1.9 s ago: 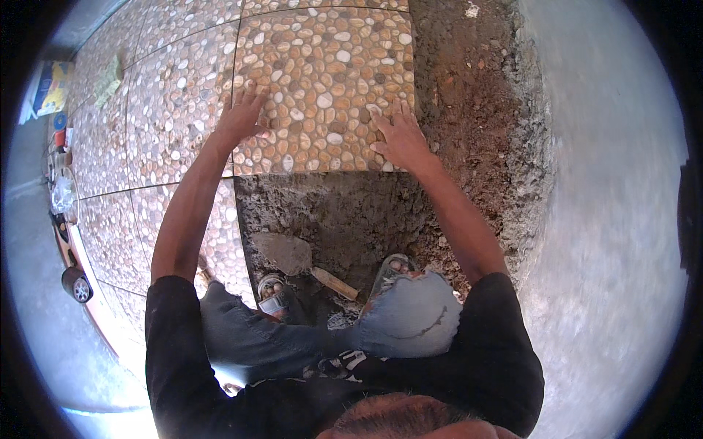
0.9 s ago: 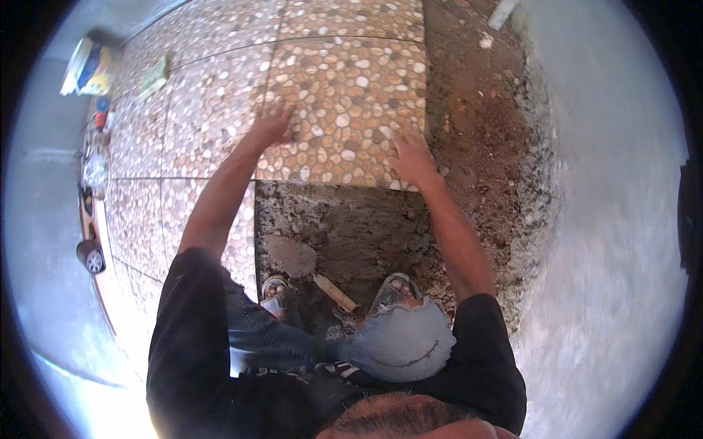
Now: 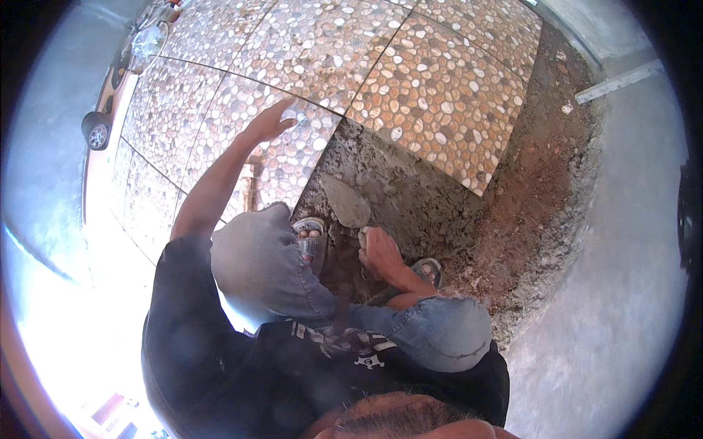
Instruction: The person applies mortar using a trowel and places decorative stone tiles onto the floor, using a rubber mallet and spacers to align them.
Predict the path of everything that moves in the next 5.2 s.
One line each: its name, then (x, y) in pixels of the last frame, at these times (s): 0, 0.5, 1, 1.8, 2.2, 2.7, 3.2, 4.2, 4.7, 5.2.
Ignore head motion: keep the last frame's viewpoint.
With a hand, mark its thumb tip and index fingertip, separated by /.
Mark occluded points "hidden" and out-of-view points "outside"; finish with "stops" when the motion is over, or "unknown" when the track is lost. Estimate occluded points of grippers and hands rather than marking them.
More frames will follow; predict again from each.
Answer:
wooden-handled trowel: (355, 215) (385, 207) (399, 203) (400, 254) (460, 265) (528, 279) (493, 248) (371, 232) (399, 251) (367, 289)
left hand: (295, 122)/(293, 99) (265, 161)/(261, 146) (221, 351)/(225, 340) (188, 356)/(194, 340) (258, 402)/(258, 384) outside/(413, 416) outside/(368, 438) (375, 438)/(364, 425) outside/(364, 427) (348, 432)/(338, 417)
right hand: (363, 249)/(368, 229) (411, 243)/(412, 225) (406, 242)/(413, 228) (382, 322)/(387, 301) (451, 320)/(459, 295) (513, 326)/(515, 305) (489, 292)/(493, 275) (397, 273)/(410, 246) (400, 285)/(419, 280) (402, 322)/(421, 310)

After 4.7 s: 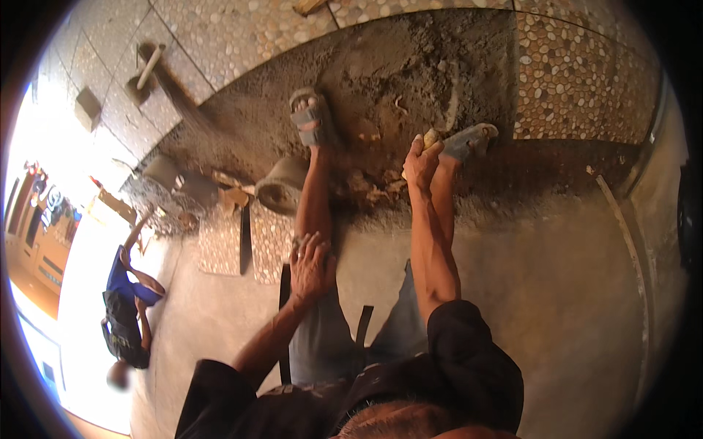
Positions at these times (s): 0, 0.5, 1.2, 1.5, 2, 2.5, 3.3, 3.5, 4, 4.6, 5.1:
wooden-handled trowel: (448, 119) (446, 139) (354, 121) (380, 127) (362, 82) (297, 105) (208, 178) (208, 180) (235, 158) (227, 208) (249, 165)
wide bucket of cement slurry: (281, 188) (281, 188) (281, 188) (281, 188) (266, 200) (192, 186) (188, 176) stops
small mortar bucket: (197, 194) (197, 194) (197, 194) (197, 194) (197, 194) (197, 194) (197, 194) (199, 201) (198, 220) (200, 244) (213, 228)
left hand: (332, 258)/(327, 241) (329, 247)/(322, 227) (285, 212)/(281, 212) (295, 216)/(295, 217) (244, 225)/(256, 226) (181, 205)/(194, 201) (192, 220)/(200, 220) (192, 219)/(200, 216) (188, 244)/(196, 241) (185, 278)/(195, 280) (195, 292)/(214, 291)
right hand: (419, 135)/(430, 141) (428, 178)/(438, 176) (368, 179)/(385, 173) (395, 182)/(411, 176) (395, 154)/(416, 141) (337, 186)/(363, 162) (227, 236)/(248, 230) (236, 252)/(264, 253) (247, 237)/(274, 218) (239, 258)/(247, 237) (245, 222)/(261, 194)

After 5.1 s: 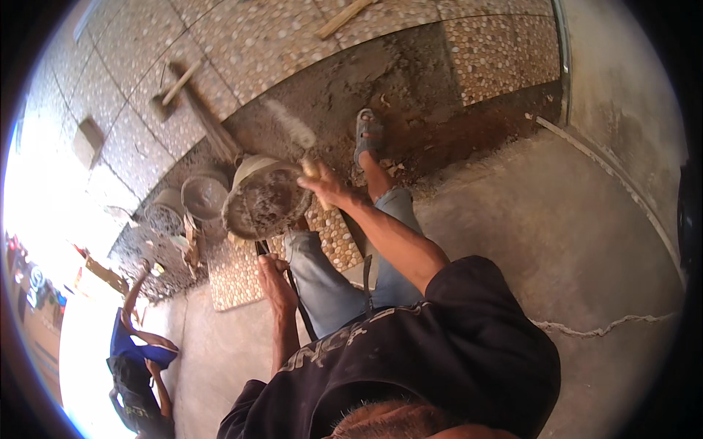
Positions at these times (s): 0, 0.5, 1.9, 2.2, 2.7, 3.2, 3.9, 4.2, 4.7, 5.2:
wooden-handled trowel: (300, 137) (494, 112) (456, 104) (479, 112) (372, 108) (388, 78) (412, 134) (359, 157) (336, 151) (365, 150)
small mortar bucket: (267, 199) (428, 117) (398, 114) (402, 120) (323, 132) (347, 84) (335, 106) (317, 136) (322, 132) (307, 142)
left hand: (258, 258)/(276, 257) (431, 135)/(421, 143) (358, 115)/(357, 117) (358, 127)/(354, 124) (292, 162)/(286, 160) (322, 151)/(323, 138) (333, 114)/(336, 102) (302, 123)/(297, 118) (308, 118)/(303, 114) (286, 138)/(279, 135)
right hand: (302, 183)/(306, 166) (469, 123)/(473, 125) (436, 115)/(442, 115) (448, 127)/(453, 125) (355, 133)/(362, 123) (368, 103)/(378, 100) (389, 156)/(397, 148) (374, 183)/(377, 168) (340, 161)/(338, 148) (382, 178)/(378, 170)

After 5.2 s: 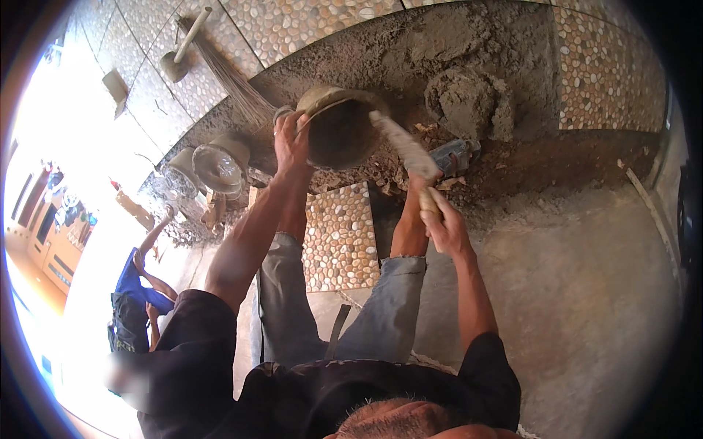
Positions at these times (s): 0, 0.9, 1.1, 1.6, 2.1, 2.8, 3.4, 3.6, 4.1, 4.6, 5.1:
wooden-handled trowel: (413, 159) (444, 60) (447, 62) (468, 69) (440, 38) (566, 211) (434, 107) (380, 79) (367, 88) (369, 118) (324, 133)
small mortar bucket: (338, 128) (273, 153) (274, 153) (281, 152) (277, 167) (225, 206) (214, 224) (216, 213) stops
pale mortar bucket: (180, 172) (180, 172) (180, 172) (180, 172) (180, 172) (180, 172) (180, 172) (180, 172) (180, 172) (178, 178) (162, 204)
left hand: (307, 120)/(301, 113) (238, 184)/(241, 178) (239, 184)/(243, 177) (245, 187)/(245, 179) (233, 207)/(237, 201) (221, 249)/(227, 241) (235, 238)/(238, 228) (237, 223)/(246, 216) (159, 181)/(149, 177) (178, 198)/(184, 201) (148, 232)/(159, 243)
right hand: (426, 209)/(426, 192) (438, 91)/(454, 84) (439, 95)/(458, 89) (445, 110)/(460, 97) (423, 41)/(443, 35) (538, 231)/(552, 224) (424, 147)/(443, 127) (387, 136)/(402, 110) (376, 149)/(388, 129) (371, 182)/(384, 161) (333, 190)/(350, 153)

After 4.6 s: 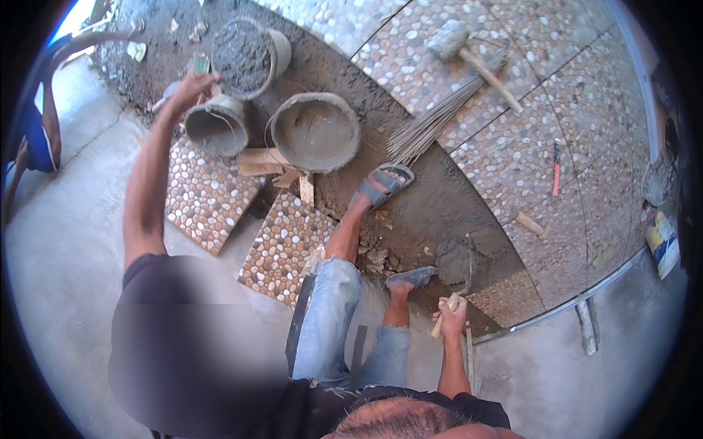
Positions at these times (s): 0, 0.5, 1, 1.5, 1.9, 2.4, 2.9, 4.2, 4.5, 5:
wooden-handled trowel: (468, 281) (453, 268) (438, 233) (502, 310) (501, 280) (455, 231) (504, 257) (458, 227) (493, 299) (444, 329)
pale mortar bucket: (249, 58) (245, 100) (380, 240) (474, 285) (483, 267) (460, 240) (455, 235) (219, 74) (225, 56) (235, 57)
left hand: (219, 75)/(213, 82) (166, 98)/(161, 128) (350, 311)/(334, 306) (482, 313)/(470, 310) (475, 268)/(472, 266) (438, 226)/(435, 220) (436, 218)/(428, 214) (200, 92)/(204, 85) (189, 61)/(190, 57) (320, 141)/(318, 127)
right hand: (443, 303)/(452, 297) (435, 299)/(449, 286) (412, 254)/(409, 238) (487, 307)/(484, 303) (484, 279)/(485, 278) (433, 250)/(438, 245) (485, 258)/(485, 255) (431, 241)/(439, 232) (469, 310)/(476, 308) (429, 336)/(432, 338)

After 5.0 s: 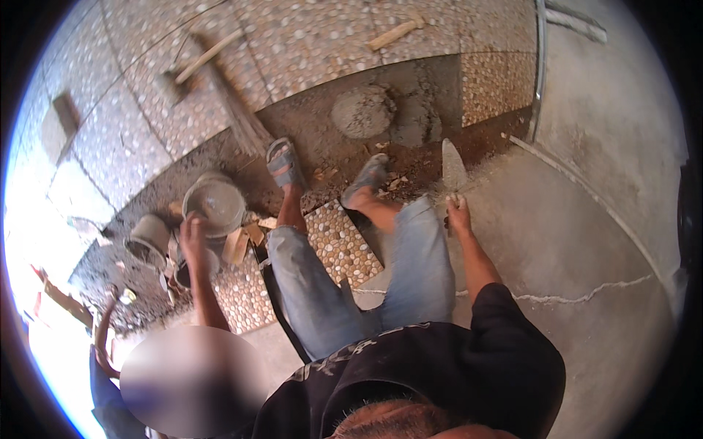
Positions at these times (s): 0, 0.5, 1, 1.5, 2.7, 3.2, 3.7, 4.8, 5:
wooden-handled trowel: (454, 176) (436, 154) (442, 139) (428, 113) (429, 93) (431, 90) (449, 78) (424, 95) (403, 130)
left hand: (197, 220)/(195, 213) (369, 115)/(367, 106) (409, 96)/(410, 88) (373, 100)/(373, 88) (366, 110)/(363, 97) (327, 104)/(311, 90) (392, 111)/(390, 97) (378, 157)/(389, 138) (379, 163)/(392, 142)
right hand: (449, 195)/(457, 191) (433, 171)/(433, 174) (441, 151)/(437, 154) (431, 132)/(434, 132) (436, 109)/(439, 110) (442, 105)/(441, 105) (455, 91)/(453, 91) (429, 111)/(433, 114) (409, 149)/(416, 149)

